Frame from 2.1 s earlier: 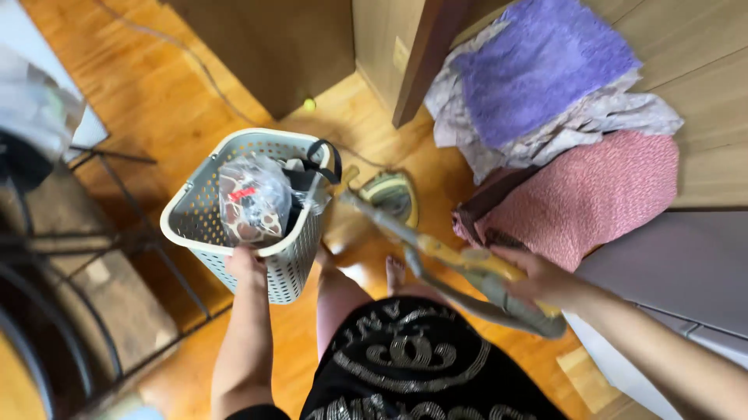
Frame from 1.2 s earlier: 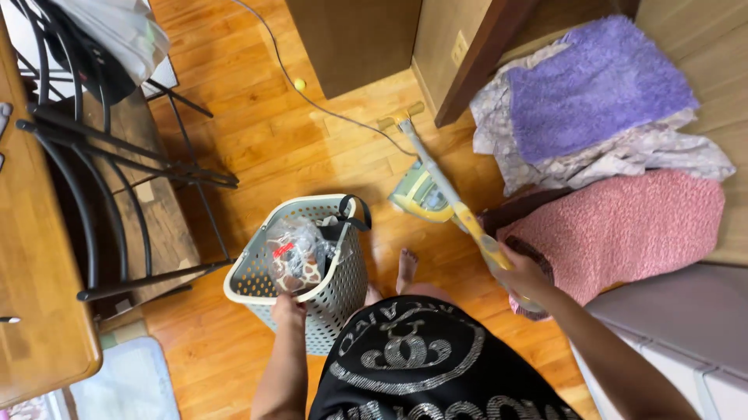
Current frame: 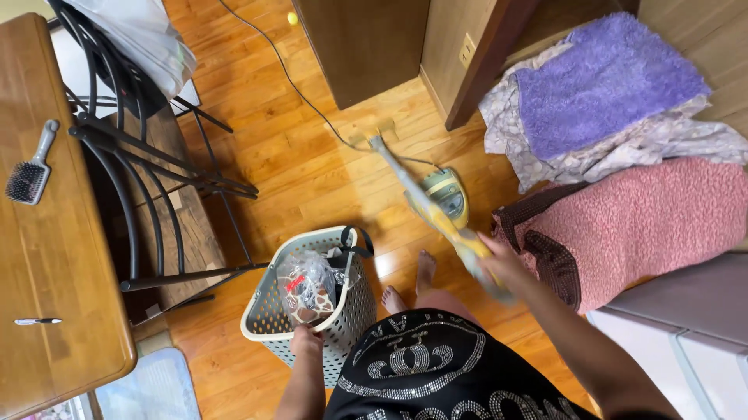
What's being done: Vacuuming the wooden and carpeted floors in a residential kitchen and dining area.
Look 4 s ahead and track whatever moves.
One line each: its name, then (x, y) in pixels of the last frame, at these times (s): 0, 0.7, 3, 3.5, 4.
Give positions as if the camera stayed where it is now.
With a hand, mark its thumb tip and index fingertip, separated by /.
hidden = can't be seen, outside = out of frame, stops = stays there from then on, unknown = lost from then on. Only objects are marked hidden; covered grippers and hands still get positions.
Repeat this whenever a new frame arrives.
gray perforated laundry basket: (310, 300) (326, 282) (390, 82) stops
yellow and gray vacuum cleaner: (431, 210) (484, 201) hidden (463, 227) (467, 253)
left hand: (305, 325)/(303, 326) (315, 323)/(315, 326) (374, 133)/(352, 123) (488, 289)/(514, 265) (502, 313)/(514, 298)
right hand: (477, 262)/(478, 235) (551, 249)/(547, 233) unknown

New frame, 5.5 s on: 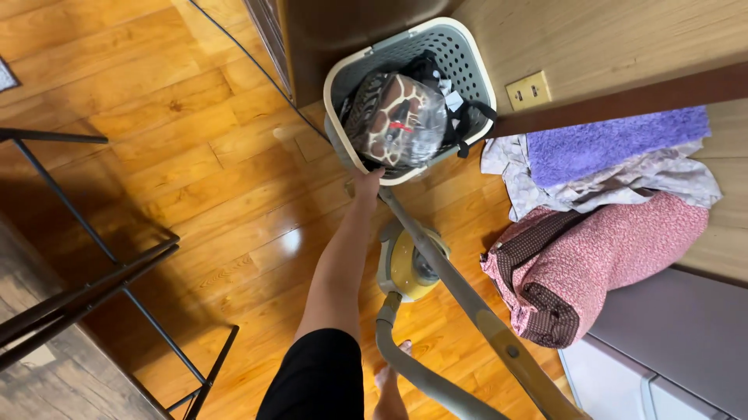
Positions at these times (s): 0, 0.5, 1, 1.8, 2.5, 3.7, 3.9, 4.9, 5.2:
gray perforated laundry basket: (407, 103) (386, 109) stops
yellow and gray vacuum cleaner: hidden hidden (460, 349) outside (445, 402) outside outside outside outside
left hand: (382, 166)/(357, 163) (425, 256)/(427, 250) (479, 401)/(498, 380) (572, 409)/(597, 408) (495, 408)/(503, 387) outside/(553, 419) outside outside outside

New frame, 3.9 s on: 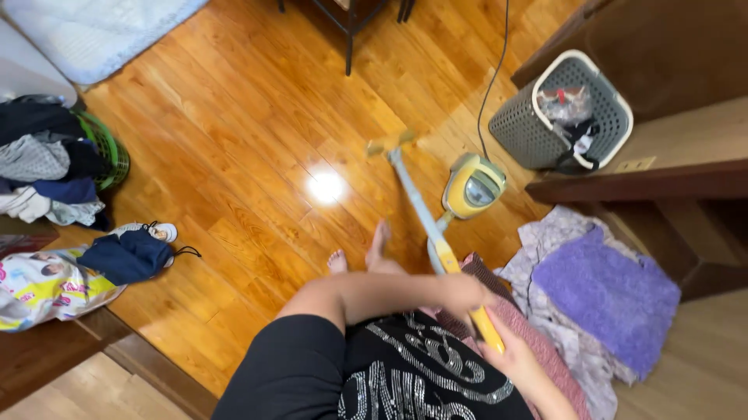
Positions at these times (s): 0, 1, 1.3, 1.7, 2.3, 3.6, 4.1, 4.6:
yellow and gray vacuum cleaner: (441, 245) (427, 254) (396, 209) (347, 149) (340, 109) (335, 75) (272, 104) (221, 147)
left hand: (472, 329)/(483, 306) (473, 301)/(475, 287) (435, 239)/(440, 230) (387, 189)/(392, 178) (371, 164)/(365, 127) (389, 152)/(367, 127) (297, 167)/(272, 157) (269, 128)/(259, 139)
right hand: (479, 340)/(489, 301) (481, 314)/(478, 313) (445, 259)/(448, 263) (389, 193)/(391, 198) (375, 148)/(372, 146) (393, 103)/(376, 88) (361, 141)/(328, 113) (314, 156)/(281, 139)

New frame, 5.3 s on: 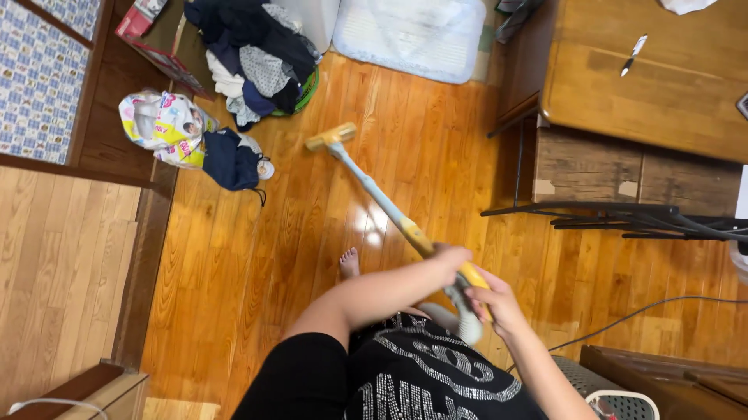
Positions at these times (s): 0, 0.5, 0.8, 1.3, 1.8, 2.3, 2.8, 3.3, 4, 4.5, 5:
yellow and gray vacuum cleaner: (406, 226) (379, 163) (409, 185) (465, 209) (502, 152) (478, 102) (473, 55) (485, 125) (427, 58) (438, 29) (467, 104)
left hand: (467, 252)/(455, 249) (415, 198)/(399, 179) (456, 236)/(455, 240) (506, 275)/(476, 254) (533, 217)/(509, 203) (489, 151)/(476, 144) (481, 104)/(469, 101) (506, 178)/(492, 170) (454, 99)/(433, 96) (473, 86)/(452, 79) (516, 156)/(478, 155)
right hand: (466, 292)/(460, 266) (406, 218)/(405, 212) (441, 247)/(441, 244) (492, 281)/(491, 279) (529, 235)/(527, 224) (482, 159)/(482, 154) (472, 110)/(471, 105) (504, 196)/(499, 186) (449, 104)/(447, 100) (470, 82)/(465, 74) (511, 168)/(506, 159)

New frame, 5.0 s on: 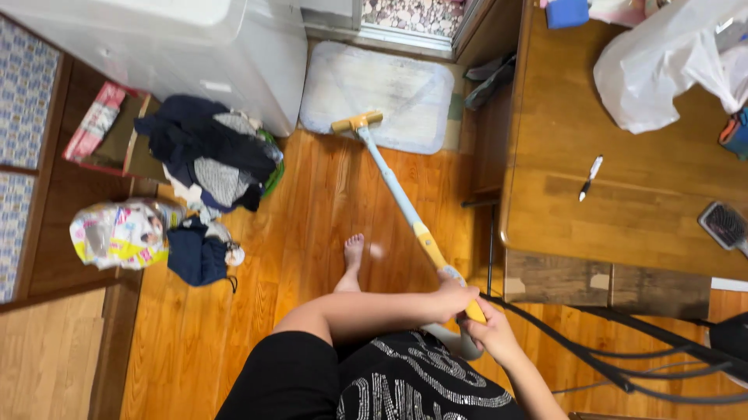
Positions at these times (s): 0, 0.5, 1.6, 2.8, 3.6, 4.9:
yellow and gray vacuum cleaner: (422, 233) (440, 282) outside outside (113, 393) (55, 379)
left hand: (474, 289)/(439, 276) (505, 338)/(491, 334) outside (113, 407)/(103, 385) (185, 407)/(192, 371) (165, 308)/(145, 292)
right hand: (464, 325)/(459, 311) (505, 388)/(494, 363) outside outside/(31, 419) outside/(145, 407) (99, 410)/(95, 377)

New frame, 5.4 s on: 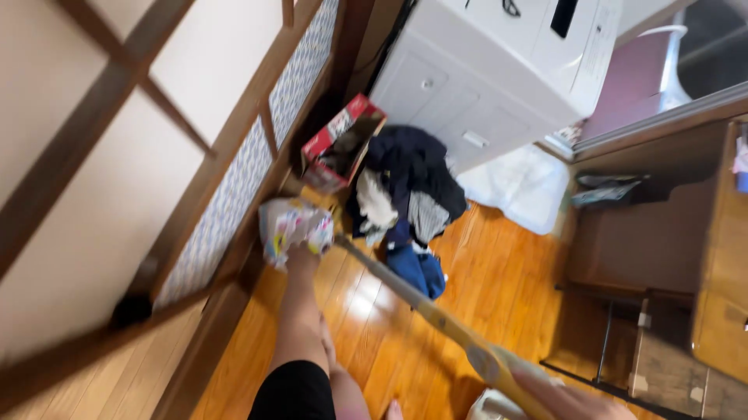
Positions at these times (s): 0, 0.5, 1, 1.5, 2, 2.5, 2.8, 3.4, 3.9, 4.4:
yellow and gray vacuum cleaner: (430, 313) (425, 294) (474, 345) outside (475, 383) outside outside (432, 419) outside outside
white and yellow plastic diaper pack: (294, 230) (299, 235) (335, 260) (404, 390) outside outside outside outside outside outside
left hand: (320, 253)/(308, 239) (329, 243)/(325, 244) (355, 248)/(347, 250) outside outside outside outside outside outside outside
right hand: (514, 408)/(516, 362) (494, 344)/(493, 309) (500, 368)/(497, 346) outside outside/(497, 394) outside outside outside outside outside

